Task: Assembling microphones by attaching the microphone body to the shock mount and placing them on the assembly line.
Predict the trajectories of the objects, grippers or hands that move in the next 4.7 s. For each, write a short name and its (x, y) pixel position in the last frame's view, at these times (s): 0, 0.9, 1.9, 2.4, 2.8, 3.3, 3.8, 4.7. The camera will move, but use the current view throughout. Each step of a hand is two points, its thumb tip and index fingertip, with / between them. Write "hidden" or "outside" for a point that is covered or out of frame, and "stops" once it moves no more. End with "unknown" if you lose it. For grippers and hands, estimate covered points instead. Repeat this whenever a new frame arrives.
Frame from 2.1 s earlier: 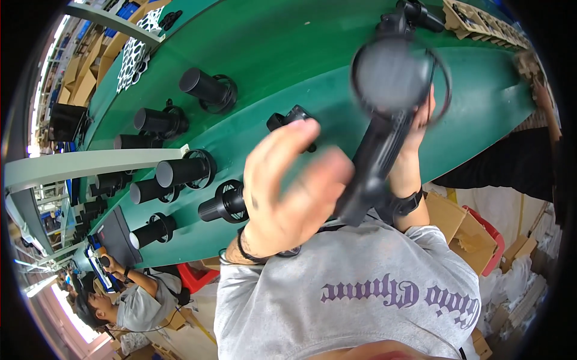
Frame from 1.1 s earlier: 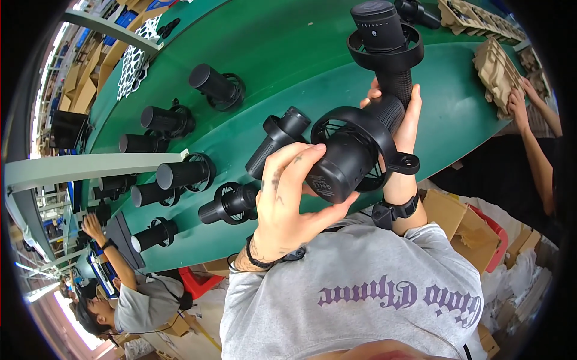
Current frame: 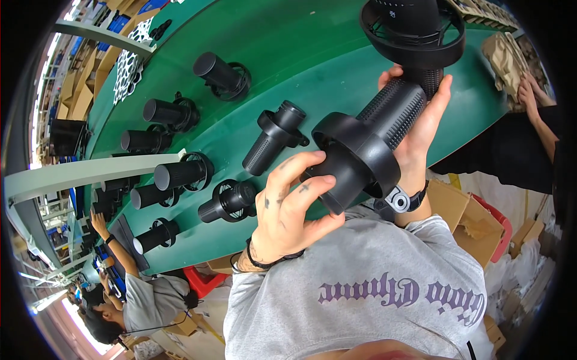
black microphone with shock mount: (368, 148) (285, 195) (173, 225) stops
black microphone with shock mount: (415, 31) (323, 85) (353, 130) (352, 163) (391, 139) (421, 142) (366, 24) (366, 24)
black microphone with shock mount: (275, 137) (275, 137) (275, 137) (275, 137) (275, 137) (275, 137) (275, 137) (309, 129)
left hand: (337, 198)/(330, 177) (295, 227)/(264, 193) (200, 241)/(177, 241) (283, 206)/(288, 204) (286, 198)/(292, 197) (303, 179)/(309, 178) (311, 175)/(316, 173) (215, 214)/(225, 216)
right hand: (448, 80)/(408, 55) (418, 81)/(379, 43) (409, 93)/(372, 73) (422, 121)/(372, 69) (426, 104)/(400, 63) (412, 85)/(409, 62) (368, 33)/(394, 18) (302, 128)/(291, 98)

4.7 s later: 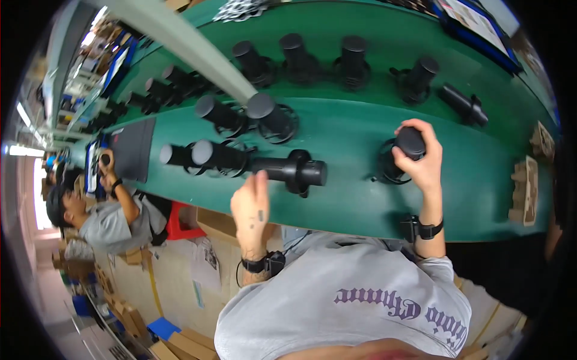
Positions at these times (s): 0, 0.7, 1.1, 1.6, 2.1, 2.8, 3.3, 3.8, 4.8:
black microphone with shock mount: (402, 155) (424, 183) (441, 194) (438, 193) (437, 204) (429, 227) (466, 203) (486, 166) (458, 139)
black microphone with shock mount: (290, 171) (316, 182) (349, 168) (373, 164) (373, 164) (373, 164) (373, 164) (340, 154) (411, 202)
left hand: (267, 174)/(269, 182) (310, 184)/(294, 160) (346, 185)/(338, 145) (429, 247)/(441, 213) (418, 246)/(432, 255) (397, 254)/(396, 258) (405, 269)/(401, 270) (346, 182)/(325, 142) (401, 237)/(405, 201)
right hand: (399, 150)/(405, 123) (468, 148)/(452, 131) (483, 162)/(471, 136) (480, 169)/(472, 147) (480, 168)/(468, 150) (470, 184)/(465, 191) (496, 176)/(493, 171) (500, 156)/(499, 154) (447, 167)/(436, 151)

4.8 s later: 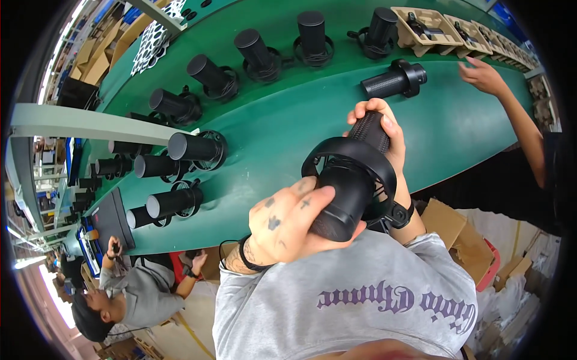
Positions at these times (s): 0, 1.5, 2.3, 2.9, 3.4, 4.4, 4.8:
black microphone with shock mount: (395, 81) (395, 81) (388, 78) (444, 79) stops
black microphone with shock mount: (352, 175) (414, 160) (457, 141) (460, 123) stops
black microphone with shock mount: (380, 33) (380, 33) (380, 33) (380, 33) (414, 34) (430, 95) (379, 211)
black microphone with shock mount: (313, 39) (313, 39) (313, 39) (313, 39) (313, 39) (377, 15) (363, 150)
left hand: (353, 217)/(329, 184) (399, 223)/(409, 219) (374, 92)/(368, 68) (459, 85)/(461, 56) (345, 99)/(343, 69) (267, 182)/(258, 157) (350, 185)/(331, 139)
right hand: (386, 118)/(367, 106) (433, 121)/(395, 113) (483, 138)/(475, 119) (455, 118)/(476, 113) (401, 10)/(414, 8) (431, 41)/(435, 7) (419, 133)/(384, 89)

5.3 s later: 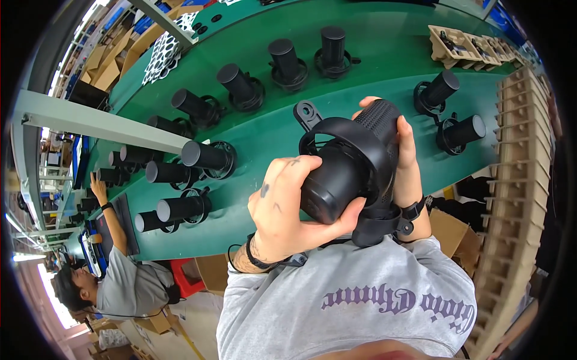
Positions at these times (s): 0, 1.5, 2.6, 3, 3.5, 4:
black microphone with shock mount: (379, 214) (377, 212) (390, 217) (373, 214) (350, 210) (383, 163)
black microphone with shock mount: (352, 160) (351, 151) (363, 159) (371, 169) (397, 181) (461, 113)
left hand: (349, 199)/(318, 157) (338, 191)/(311, 156) (358, 241)/(361, 246) (360, 256)/(360, 256) (369, 261)/(372, 254) (369, 211)/(343, 154)
right hand: (405, 118)/(364, 102) (391, 98)/(356, 102) (395, 102)/(350, 98) (412, 115)/(341, 107) (416, 133)/(366, 110) (469, 135)/(434, 93)

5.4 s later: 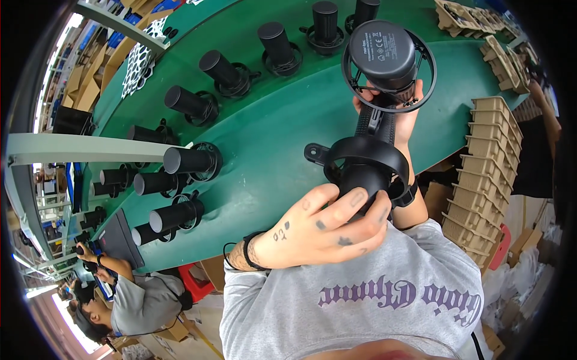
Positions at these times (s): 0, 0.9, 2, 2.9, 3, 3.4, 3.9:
black microphone with shock mount: (368, 162) (396, 116) (446, 104) stops
black microphone with shock mount: (388, 65) (400, 32) (418, 55) stops
left hand: (362, 210)/(384, 222) (343, 175)/(345, 156) (311, 157)/(314, 158) (313, 156)/(314, 155) (312, 156)/(313, 155) (318, 151)/(318, 149) (319, 150)/(319, 148)
right hand: (422, 80)/(378, 78) (441, 49)/(410, 58) (461, 56)/(469, 53) outside outside (385, 3)/outside outside

